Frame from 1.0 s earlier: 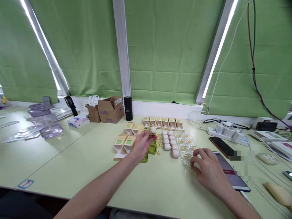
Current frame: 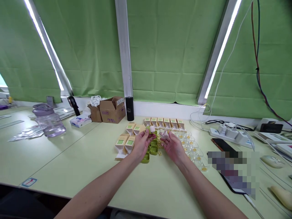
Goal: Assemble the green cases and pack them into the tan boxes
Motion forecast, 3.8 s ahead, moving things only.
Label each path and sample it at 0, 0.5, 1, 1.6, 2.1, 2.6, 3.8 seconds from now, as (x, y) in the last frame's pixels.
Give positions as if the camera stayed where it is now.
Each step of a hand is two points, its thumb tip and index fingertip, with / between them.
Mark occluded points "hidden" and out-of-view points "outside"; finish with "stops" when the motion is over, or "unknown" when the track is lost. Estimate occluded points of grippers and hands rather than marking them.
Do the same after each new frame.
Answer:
green case lid with white insert: (150, 131) (150, 131) (151, 131) (152, 132) (155, 132) (156, 133) (156, 136)
clear plastic case body: (164, 135) (163, 136) (164, 137) (162, 136) (160, 137) (160, 138) (158, 139)
left hand: (149, 129)/(151, 131) (149, 129)/(152, 130) (151, 130)/(151, 130) (154, 132)/(152, 128) (157, 134)/(154, 129) (158, 135)/(156, 130) (157, 134)/(157, 130)
right hand: (168, 132)/(168, 133) (168, 133)/(167, 135) (161, 138)/(166, 133) (166, 136)/(167, 132) (166, 136)/(165, 132) (161, 138)/(163, 134) (157, 142)/(160, 133)

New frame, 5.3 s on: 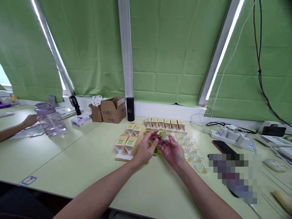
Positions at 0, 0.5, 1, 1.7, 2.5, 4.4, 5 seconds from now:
green case lid with white insert: (163, 134) (163, 134) (161, 135) (159, 138) (166, 159) stops
clear plastic case body: (164, 139) (164, 138) (163, 138) (163, 140) (166, 164) (166, 166) (166, 166)
tan box with green label: (148, 123) (148, 123) (148, 123) (148, 123) (148, 123) hidden (150, 117)
left hand: (159, 139)/(159, 131) (159, 139)/(159, 131) (160, 138)/(158, 130) (160, 143)/(161, 133) (170, 171)/(168, 160) unknown
right hand: (169, 136)/(167, 134) (169, 136)/(167, 133) (166, 138)/(169, 131) (170, 143)/(168, 131) (175, 144)/(170, 135) (174, 143)/(170, 135) (171, 138)/(170, 132)

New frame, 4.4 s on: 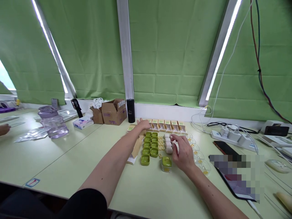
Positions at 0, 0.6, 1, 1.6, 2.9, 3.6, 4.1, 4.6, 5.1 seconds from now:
tan box with green label: hidden (150, 118) (168, 127) (167, 131) (152, 131) (158, 136) (162, 136) stops
right hand: (175, 145)/(170, 136) (171, 139)/(171, 134) (166, 132)/(166, 131) (165, 140)/(166, 131) (172, 145)/(171, 134) (170, 146)/(164, 136) (171, 143)/(165, 135) (169, 144)/(165, 134) (167, 146)/(164, 134)

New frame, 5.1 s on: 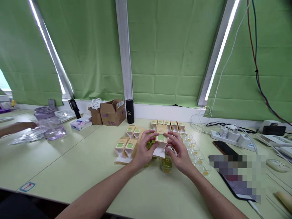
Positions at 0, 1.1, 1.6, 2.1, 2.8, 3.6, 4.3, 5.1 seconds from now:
left hand: (158, 143)/(159, 135) (164, 157)/(161, 133) (162, 150)/(159, 133) unknown

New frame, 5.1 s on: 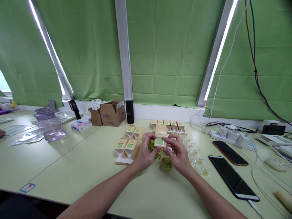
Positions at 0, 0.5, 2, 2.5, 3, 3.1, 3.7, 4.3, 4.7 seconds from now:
green case lid with white insert: (167, 162) (167, 162) (167, 162) (172, 162) (173, 161) (173, 161) (173, 162) (178, 149) (167, 142)
clear plastic case body: (166, 169) (166, 169) (166, 169) (172, 169) (173, 168) (173, 168) (173, 169) (176, 156) (163, 144)
tan box with green label: (161, 139) (160, 139) (157, 137) (161, 159) (161, 166) stops
left hand: (160, 146)/(156, 139) (159, 145)/(156, 138) (160, 143)/(155, 133) (160, 166)/(156, 150) (158, 172)/(158, 152) (158, 166)/(158, 151) (156, 154)/(158, 151) (155, 155)/(158, 146) (155, 155)/(157, 146)
right hand: (165, 147)/(163, 138) (165, 147)/(163, 138) (169, 169)/(166, 162) (174, 167)/(172, 161) (175, 167)/(172, 160) (175, 166)/(172, 161) (174, 168)/(171, 159) (177, 153)/(176, 146) (168, 147)/(166, 136)

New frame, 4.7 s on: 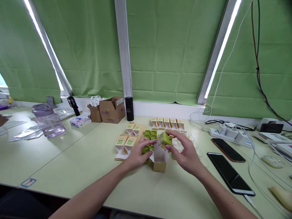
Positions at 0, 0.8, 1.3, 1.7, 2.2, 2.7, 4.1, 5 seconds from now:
green case lid with white insert: (167, 139) (163, 150) (161, 154) (160, 156) (159, 158) (159, 159) stops
clear plastic case body: (162, 141) (160, 154) (158, 157) hidden hidden hidden hidden hidden
right hand: (167, 144)/(166, 134) (165, 156)/(162, 146) (164, 160)/(163, 154) (164, 155)/(163, 159) (163, 156)/(161, 159) (163, 156)/(160, 160) (168, 153)/(166, 142) (163, 151)/(165, 143)

